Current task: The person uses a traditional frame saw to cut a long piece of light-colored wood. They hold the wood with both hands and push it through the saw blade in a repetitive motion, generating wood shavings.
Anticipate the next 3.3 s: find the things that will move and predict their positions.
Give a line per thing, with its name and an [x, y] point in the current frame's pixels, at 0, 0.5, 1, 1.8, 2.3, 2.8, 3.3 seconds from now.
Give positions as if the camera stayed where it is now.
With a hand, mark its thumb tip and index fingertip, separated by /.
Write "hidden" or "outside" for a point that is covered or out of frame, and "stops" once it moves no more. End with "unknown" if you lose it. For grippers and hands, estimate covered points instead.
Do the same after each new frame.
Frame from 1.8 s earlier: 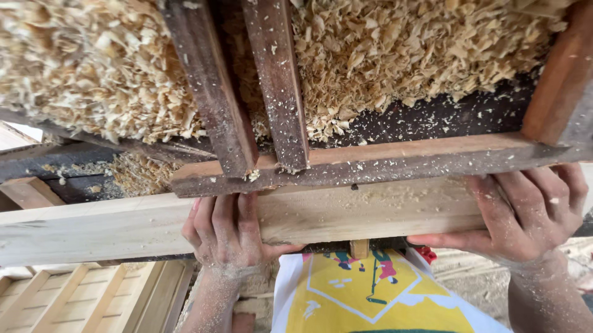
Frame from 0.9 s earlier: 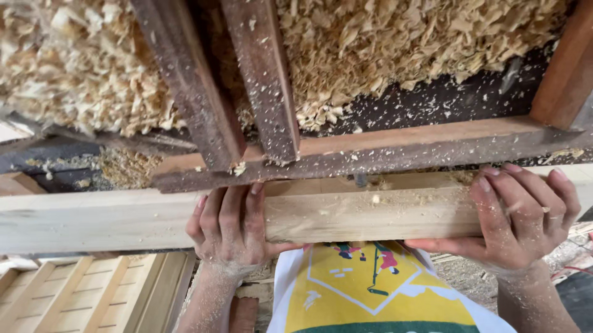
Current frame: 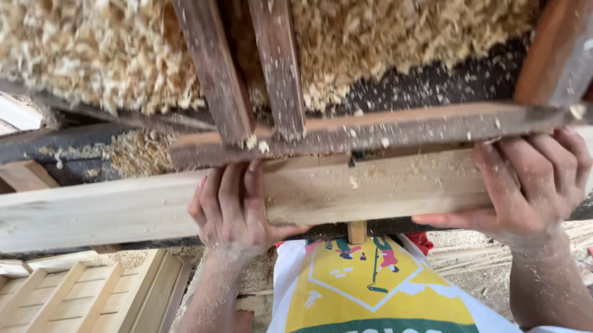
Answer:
long light-colored wooden plank: [301, 194] [304, 198] [307, 203] [305, 199] [307, 207] [310, 203] [316, 194]
left hand: [310, 222]/[249, 167] [313, 229]/[262, 168] [314, 229]/[263, 173] [323, 229]/[261, 176] [320, 234]/[272, 174] [318, 230]/[272, 173] [334, 218]/[269, 169]
right hand: [417, 214]/[481, 146] [411, 226]/[472, 171] [423, 223]/[479, 159] [422, 225]/[490, 159] [421, 232]/[477, 172] [425, 223]/[485, 156] [454, 208]/[508, 140]

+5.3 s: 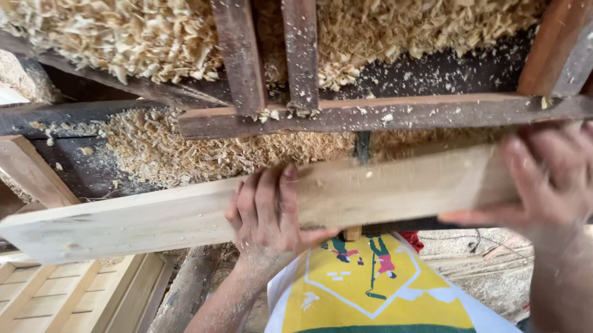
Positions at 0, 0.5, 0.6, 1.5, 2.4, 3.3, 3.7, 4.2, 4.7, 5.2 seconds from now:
long light-colored wooden plank: [320, 196] [326, 204] [326, 202] [323, 203] [320, 192] [308, 188] [304, 186] [301, 184] [300, 179] [292, 180]
left hand: [344, 220]/[285, 164] [339, 228]/[299, 168] [340, 225]/[299, 167] [342, 217]/[293, 169] [336, 226]/[288, 165] [320, 217]/[272, 158] [314, 214]/[260, 163] [309, 213]/[259, 155] [309, 207]/[258, 150] [304, 208]/[252, 148]
right hand: [464, 211]/[509, 175] [441, 228]/[510, 173] [442, 223]/[510, 172] [458, 223]/[488, 184] [426, 224]/[495, 164] [422, 226]/[484, 170] [411, 229]/[474, 165] [407, 225]/[475, 156] [407, 218]/[469, 155] [403, 217]/[468, 156]

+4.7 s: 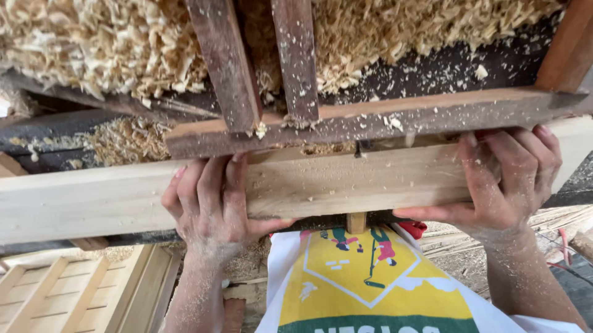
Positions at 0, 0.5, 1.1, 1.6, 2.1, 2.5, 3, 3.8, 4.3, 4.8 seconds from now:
long light-colored wooden plank: [283, 186] [273, 188] [291, 187] [302, 190] [309, 199] [310, 195] [302, 192] [313, 217] [315, 203] [317, 199]
left hand: [294, 214]/[234, 160] [289, 216]/[228, 159] [312, 211]/[259, 151] [316, 216]/[271, 163] [326, 234]/[279, 167] [328, 216]/[277, 158] [317, 220]/[260, 163] [298, 250]/[234, 197] [311, 236]/[248, 175] [311, 231]/[244, 170]
right hand: [398, 214]/[459, 146] [394, 214]/[457, 147] [417, 212]/[487, 155] [420, 213]/[486, 141] [419, 224]/[483, 158] [434, 219]/[497, 142] [417, 215]/[481, 135] [415, 256]/[473, 191] [397, 225]/[449, 171] [394, 224]/[451, 169]

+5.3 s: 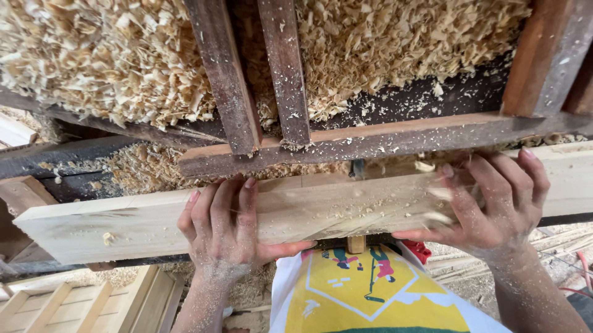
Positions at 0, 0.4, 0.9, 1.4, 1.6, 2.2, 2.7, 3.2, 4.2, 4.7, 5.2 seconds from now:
long light-colored wooden plank: [315, 209] [321, 213] [320, 224] [319, 222] [317, 221] [311, 201] [318, 229] [319, 230] [328, 225] stops
left hand: [310, 240]/[246, 179] [312, 251]/[247, 186] [312, 258]/[255, 197] [308, 252]/[256, 193] [309, 250]/[253, 193] [308, 231]/[244, 180] [317, 263]/[260, 199] [310, 253]/[258, 202] [324, 254]/[265, 199] [324, 255]/[273, 196] [321, 254]/[272, 199]
right hand: [396, 232]/[447, 173] [399, 241]/[450, 177] [399, 249]/[447, 196] [405, 248]/[453, 192] [411, 242]/[455, 183] [408, 223]/[459, 162] [402, 256]/[450, 208] [411, 249]/[459, 192] [411, 239]/[467, 179] [417, 251]/[466, 195] [423, 245]/[473, 186]

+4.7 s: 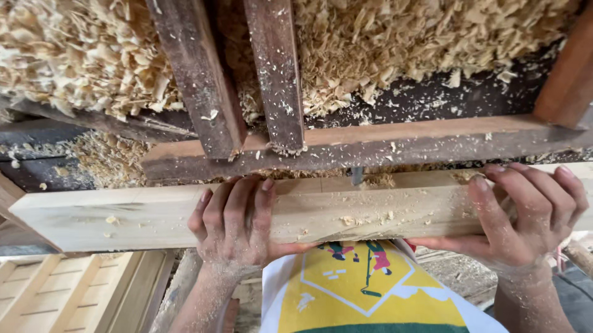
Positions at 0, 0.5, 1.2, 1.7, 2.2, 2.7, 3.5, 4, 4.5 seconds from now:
long light-colored wooden plank: [324, 212] [322, 213] [327, 202] [312, 225] [307, 219] [310, 214] [315, 225] [315, 217] [315, 216]
left hand: [318, 241]/[263, 180] [315, 240]/[263, 183] [324, 235]/[258, 183] [294, 249]/[234, 198] [291, 244]/[233, 192] [287, 241]/[232, 185] [300, 251]/[247, 192] [297, 237]/[245, 188] [297, 236]/[243, 192]
right hand: [415, 237]/[471, 180] [422, 231]/[479, 171] [446, 224]/[492, 162] [427, 240]/[479, 183] [422, 229]/[475, 169] [439, 228]/[485, 171] [432, 238]/[484, 179] [439, 231]/[492, 172] [453, 224]/[507, 177]

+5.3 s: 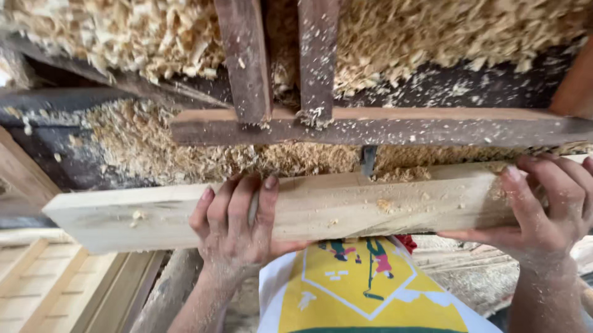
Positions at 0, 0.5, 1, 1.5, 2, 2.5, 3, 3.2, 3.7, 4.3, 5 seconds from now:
long light-colored wooden plank: [329, 207] [327, 205] [328, 210] [323, 205] [331, 217] [333, 212] [335, 210] [335, 208] [337, 198] [325, 212] [313, 218]
left hand: [314, 239]/[266, 176] [317, 231]/[265, 176] [316, 230]/[265, 175] [312, 225]/[264, 166] [323, 237]/[271, 176] [318, 239]/[273, 183] [319, 233]/[271, 177] [319, 229]/[271, 174] [324, 224]/[269, 165] [306, 243]/[250, 187] [294, 246]/[240, 173]
right hand: [445, 224]/[502, 167] [446, 220]/[507, 168] [460, 224]/[519, 179] [456, 215]/[511, 175] [445, 227]/[498, 162] [458, 224]/[512, 171] [458, 221]/[507, 165] [462, 221]/[517, 170] [481, 210]/[508, 163] [433, 229]/[485, 168] [403, 239]/[465, 178]

